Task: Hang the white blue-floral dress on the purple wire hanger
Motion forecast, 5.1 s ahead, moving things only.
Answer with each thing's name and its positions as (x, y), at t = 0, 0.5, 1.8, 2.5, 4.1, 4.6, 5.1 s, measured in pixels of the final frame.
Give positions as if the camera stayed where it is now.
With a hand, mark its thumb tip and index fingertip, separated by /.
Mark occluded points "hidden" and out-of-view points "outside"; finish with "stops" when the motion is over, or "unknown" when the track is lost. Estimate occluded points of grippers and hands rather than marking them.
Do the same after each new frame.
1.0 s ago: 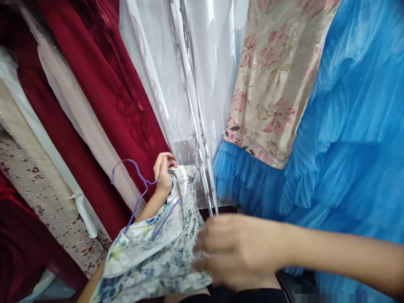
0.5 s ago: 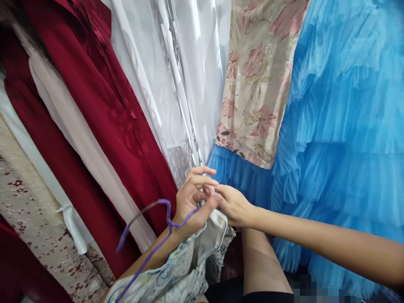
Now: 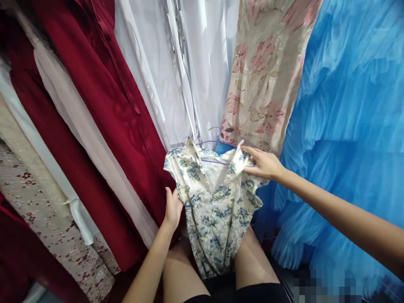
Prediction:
white blue-floral dress: (215, 206) (207, 204) (216, 200) (212, 197) (221, 200) (229, 194) (222, 220)
purple wire hanger: (213, 153) (202, 163) (215, 181) stops
left hand: (174, 188)/(186, 186) (200, 218)/(197, 214) (224, 230)/(224, 230) (233, 232)/(234, 235) (177, 183)/(179, 184) (206, 212)/(206, 213) (225, 182)/(226, 185)
right hand: (240, 168)/(239, 148) (236, 175)/(227, 154) (225, 227)/(227, 227) (224, 170)/(220, 171) (224, 187)/(223, 168) (237, 180)/(237, 166) (227, 213)/(227, 206)

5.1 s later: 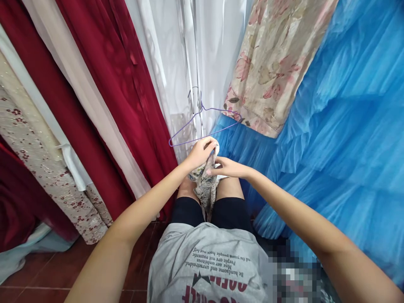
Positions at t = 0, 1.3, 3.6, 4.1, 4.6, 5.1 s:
white blue-floral dress: (207, 178) (203, 172) hidden (189, 163) (191, 164) (191, 160)
purple wire hanger: (205, 123) (204, 127) hidden hidden (188, 122) (188, 122)
left hand: (216, 141)/(216, 146) (181, 126)/(182, 121) unknown
right hand: (213, 173)/(214, 167) (222, 141)/(219, 139) (221, 174)/(193, 167) (215, 172)/(214, 175) (198, 176)/(199, 171) (201, 173)/(203, 173)

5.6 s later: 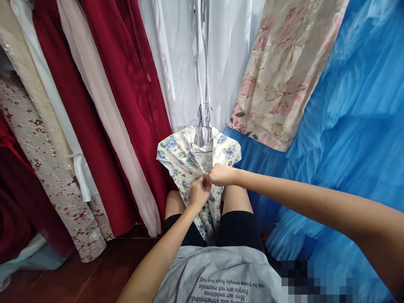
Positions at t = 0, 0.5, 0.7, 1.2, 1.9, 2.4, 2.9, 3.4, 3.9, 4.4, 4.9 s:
white blue-floral dress: (201, 173) (202, 176) (203, 171) (204, 174) (202, 174) (204, 181) (212, 196) (212, 193) (222, 188) (218, 190) (222, 188)
left hand: (209, 184)/(207, 184) (210, 194)/(209, 196) (210, 199)/(209, 201) (201, 136)/(203, 135) (167, 121)/(169, 127) (176, 169)/(173, 172) (218, 157)/(212, 161) (217, 147)/(218, 157) (210, 166)/(197, 173) (217, 159)/(204, 166) (201, 173)/(193, 176)
right hand: (210, 179)/(211, 178) (211, 144)/(208, 144) (209, 135)/(207, 134) (206, 136)/(207, 135) (208, 162)/(204, 163) (221, 179)/(218, 180) (212, 179)/(214, 174) (213, 159)/(218, 163) (241, 145)/(238, 150) (228, 173)/(227, 172) (252, 151)/(251, 152)

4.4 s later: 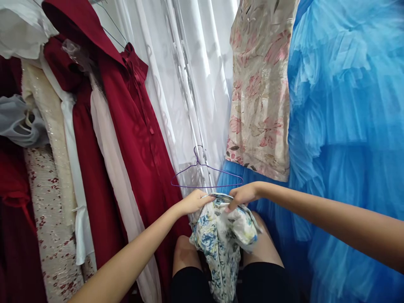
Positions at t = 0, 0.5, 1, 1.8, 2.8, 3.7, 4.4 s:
white blue-floral dress: (222, 237) (228, 233) (216, 227) (212, 212) (207, 206) (216, 213) (212, 223)
purple wire hanger: (205, 176) (205, 176) (205, 176) (196, 176) (197, 170) (219, 158) (205, 179)
left hand: (216, 199)/(205, 208) (203, 216)/(196, 221) (192, 196)/(186, 205) (166, 190)/(167, 194) (179, 167)/(178, 175) (175, 165)/(184, 170) (178, 192)/(178, 192)
right hand: (230, 215)/(230, 213) (253, 186)/(252, 187) (228, 169)/(227, 170) (217, 171)/(217, 172) (212, 155)/(213, 166) (243, 173)/(248, 161) (236, 195)/(225, 178)

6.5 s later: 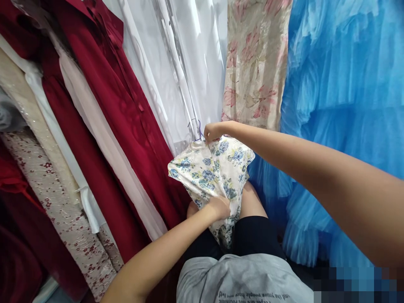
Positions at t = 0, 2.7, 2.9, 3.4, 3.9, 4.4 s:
white blue-floral dress: (213, 178) (224, 194) (214, 206) (230, 213) (227, 211) (213, 189)
left hand: (231, 211)/(228, 208) (208, 165)/(208, 170) (219, 168)/(219, 174) (221, 209)/(226, 211) (214, 217)/(211, 221) (180, 178)/(180, 179)
right hand: (207, 145)/(210, 143) (235, 196)/(238, 189) (226, 200)/(222, 193) (222, 185)/(222, 184) (221, 174)/(226, 170) (222, 158)/(224, 156)

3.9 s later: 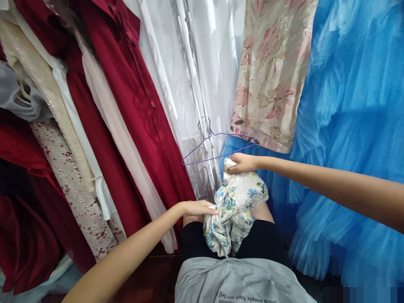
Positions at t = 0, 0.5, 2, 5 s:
white blue-floral dress: (232, 210) (219, 188) (213, 198) hidden
left hand: (219, 215)/(215, 220) (187, 175)/(186, 176) (189, 155)/(193, 153) unknown
right hand: (228, 173)/(234, 170) (230, 158)/(232, 156) (223, 166)/(229, 166) (209, 272)/(189, 238)

